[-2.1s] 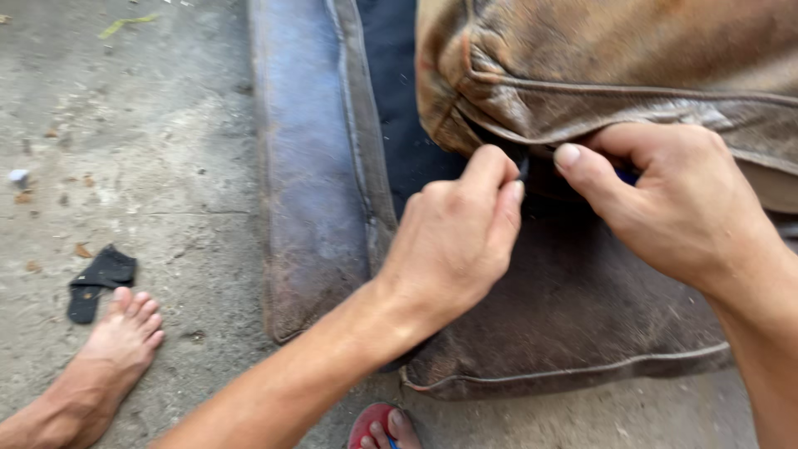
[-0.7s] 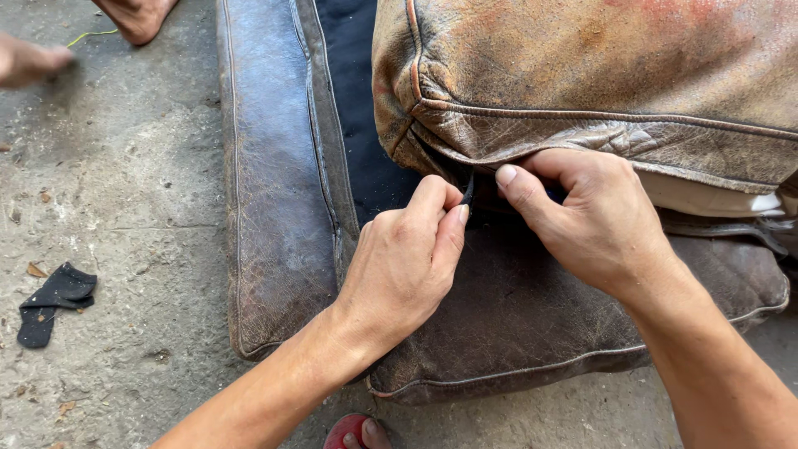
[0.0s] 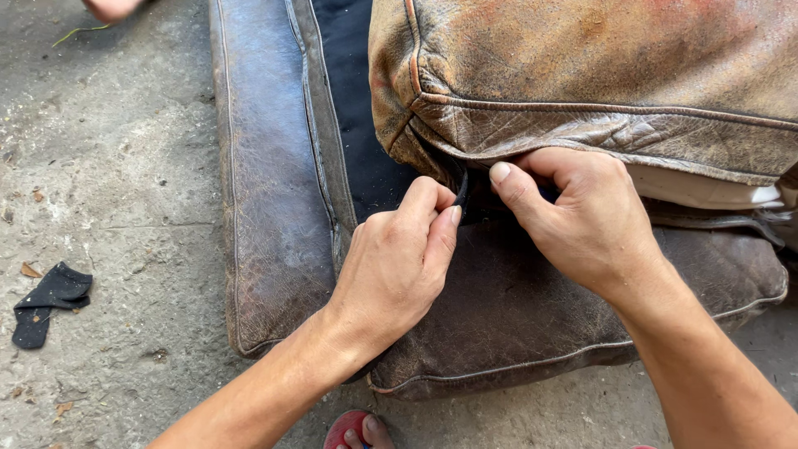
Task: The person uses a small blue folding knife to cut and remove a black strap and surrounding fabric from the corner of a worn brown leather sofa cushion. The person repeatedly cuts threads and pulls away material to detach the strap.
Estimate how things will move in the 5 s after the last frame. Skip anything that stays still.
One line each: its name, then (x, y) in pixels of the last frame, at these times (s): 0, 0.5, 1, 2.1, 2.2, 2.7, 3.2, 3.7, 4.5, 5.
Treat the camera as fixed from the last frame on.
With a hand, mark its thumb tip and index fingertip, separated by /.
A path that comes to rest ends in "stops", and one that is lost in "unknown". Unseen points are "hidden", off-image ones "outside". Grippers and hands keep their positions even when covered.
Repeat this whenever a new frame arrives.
blue thread snips: (546, 190) (524, 189) (525, 183) (535, 182) (526, 195) (503, 239) (501, 240) (498, 240) (495, 237) (485, 228)
black fabric strap: (461, 193) (449, 199) (457, 201) (464, 208) (461, 206) (443, 203) (444, 207) (433, 206) (425, 203) (420, 205)
left hand: (454, 209)/(444, 204) (440, 219)/(430, 217) (451, 217)/(443, 215) (457, 234)/(447, 211) (456, 228)/(448, 217) (424, 217)/(439, 237) (427, 221)/(441, 240) (411, 226)/(426, 248) (401, 229)/(418, 250) (395, 229)/(415, 250)
right hand: (496, 171)/(510, 174) (486, 166)/(494, 173) (482, 160)/(492, 170) (512, 179)/(510, 170) (507, 200)/(512, 172) (479, 229)/(498, 192) (479, 225)/(492, 199) (475, 225)/(493, 199) (474, 219)/(484, 197) (462, 212)/(479, 186)

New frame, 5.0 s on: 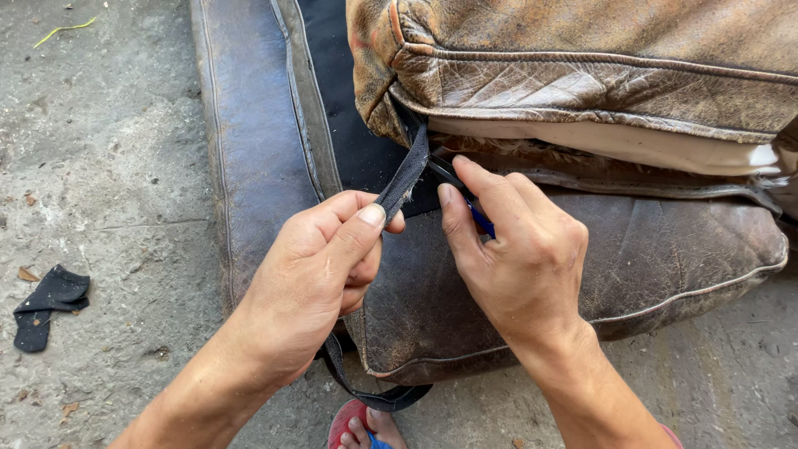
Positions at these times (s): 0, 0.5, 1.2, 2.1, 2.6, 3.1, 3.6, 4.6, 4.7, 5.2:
blue thread snips: (469, 205) (467, 203) (467, 205) (463, 260) (457, 259) (446, 267) (445, 261) (443, 254) (444, 253) (449, 256)
black fabric strap: (400, 185) (393, 184) (395, 186) (439, 201) (435, 203) (437, 204) (437, 189) (449, 185) (450, 185) (447, 193)
left hand: (375, 211)/(399, 232) (363, 213)/(389, 235) (366, 215)/(391, 237) (443, 267)/(435, 251) (442, 269)/(422, 261) (438, 273)/(415, 264) (428, 259)/(418, 240) (435, 270)/(433, 251) (434, 273)/(432, 254) (427, 269)/(436, 244)
right hand: (445, 189)/(460, 160) (442, 189)/(460, 158) (437, 191)/(457, 153) (483, 286)/(487, 238) (474, 283)/(476, 262) (455, 301)/(461, 279) (457, 304)/(460, 273) (454, 278)/(457, 260) (455, 280)/(456, 259) (460, 287)/(463, 263)

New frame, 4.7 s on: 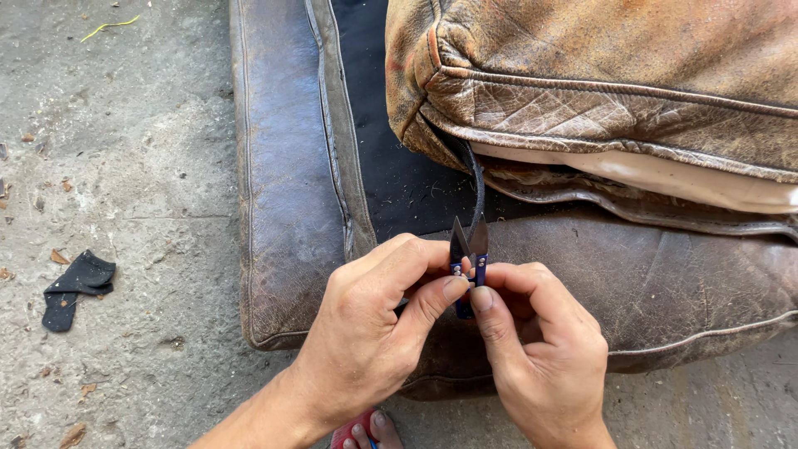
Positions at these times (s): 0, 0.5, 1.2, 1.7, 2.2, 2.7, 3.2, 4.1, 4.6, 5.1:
blue thread snips: (468, 264) (473, 268) (477, 272) (458, 270) (439, 243) (459, 240) (446, 233) (534, 240) (551, 258) (606, 243)
black fabric strap: (479, 197) (476, 206) (472, 215) (471, 203) (473, 209) (471, 204) (474, 200) (471, 215) (436, 216) (502, 249)
worn tan leather cushion: (602, 70) (602, 70) (602, 70) (602, 70) (602, 70) (602, 70) (602, 70) (602, 70) (602, 70) (609, 85)
left hand: (458, 284)/(456, 265) (452, 279)/(462, 255) (463, 297)/(457, 272) (448, 292)/(449, 267) (432, 263)/(437, 246) (459, 266)/(448, 220) (457, 223)/(463, 228) (490, 268)/(439, 185) (426, 254)/(417, 258) (489, 302)/(449, 309)
right hand: (476, 292)/(478, 271) (481, 299)/(486, 275) (484, 286)/(491, 269) (471, 291)/(476, 273) (495, 297)/(485, 266) (484, 315)/(473, 277) (543, 289)/(474, 293) (530, 291)/(520, 252) (574, 267)/(513, 260) (610, 263)/(596, 221)

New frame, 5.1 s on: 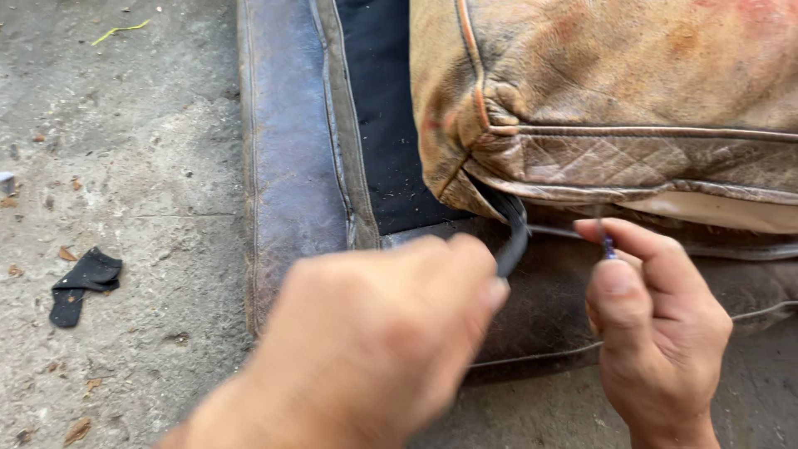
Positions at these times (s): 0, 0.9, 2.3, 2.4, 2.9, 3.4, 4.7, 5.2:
blue thread snips: (607, 246) (555, 240) (519, 252) (533, 238) (516, 228) (536, 228) (531, 218) (531, 219)
black fabric strap: (514, 244) (576, 115) (497, 135) (495, 138) (490, 130) (498, 130) stops
worn tan leather cushion: (617, 94) (665, 112) (630, 86) (627, 86) (611, 82) (595, 94) stops
left hand: (500, 295)/(461, 301) (615, 151)/(565, 96) (518, 93)/(454, 69) (508, 87)/(452, 72) (430, 90)/(458, 110) (462, 145)/(462, 110) (466, 187)/(469, 108) (462, 187)/(471, 107)
right hand: (612, 265)/(598, 225) (559, 243)/(555, 240) (484, 268)/(502, 198) (503, 249)/(500, 200) (520, 246)/(510, 200) (524, 229)/(524, 207) (508, 212)/(521, 206) (510, 214)/(518, 205)

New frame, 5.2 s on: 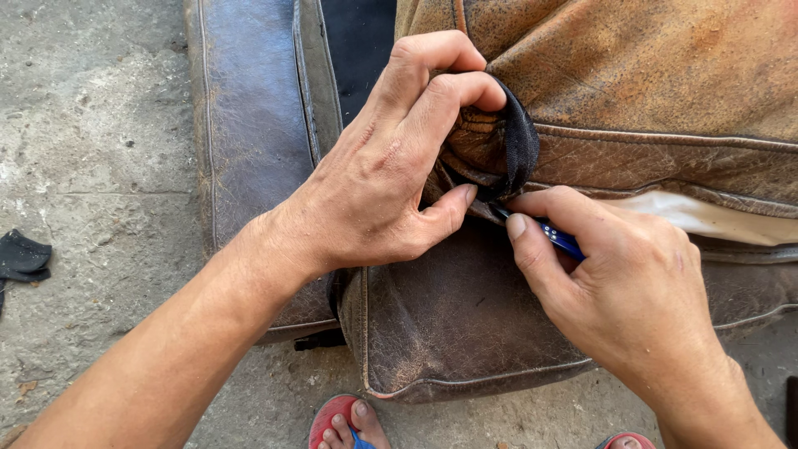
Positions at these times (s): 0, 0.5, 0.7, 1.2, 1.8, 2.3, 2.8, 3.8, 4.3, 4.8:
blue thread snips: (541, 229) (535, 224) (533, 231) (526, 246) (511, 252) (500, 261) (502, 255) (485, 268) stops
black fabric strap: (520, 137) (524, 138) (521, 145) (524, 162) (520, 171) (511, 171) (505, 160) (457, 130) stops
worn tan leather cushion: (630, 90) (644, 84) (695, 48) outside outside outside outside outside outside outside
left hand: (467, 191)/(492, 101) (462, 191)/(490, 102) (462, 200)/(497, 103) (465, 209)/(500, 119) (470, 216)/(497, 128) (512, 231)/(492, 132) (514, 218)/(478, 177) (466, 157)/(471, 135) stops
right hand: (518, 223)/(526, 210) (509, 219)/(525, 212) (504, 227)/(525, 226) (499, 236)/(522, 233) (491, 243)/(508, 241) (480, 251)/(498, 247) (481, 249)/(495, 232) (474, 265)/(478, 231) (475, 265)/(477, 229) (470, 266)/(474, 238)

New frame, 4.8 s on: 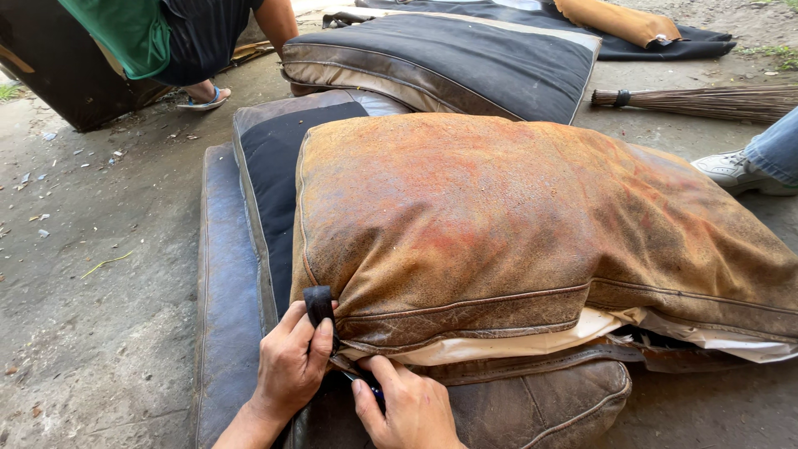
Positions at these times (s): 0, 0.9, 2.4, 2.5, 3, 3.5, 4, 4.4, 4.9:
worn tan leather cushion: (514, 233) (467, 235) (467, 237) (469, 238) (476, 234) (482, 231) stops
left hand: (325, 319)/(332, 305) (328, 323)/(319, 326) (329, 321)/(320, 326) (329, 321)/(320, 326) (328, 320)/(320, 326) (328, 318)/(327, 314) (328, 318)/(328, 310) unknown

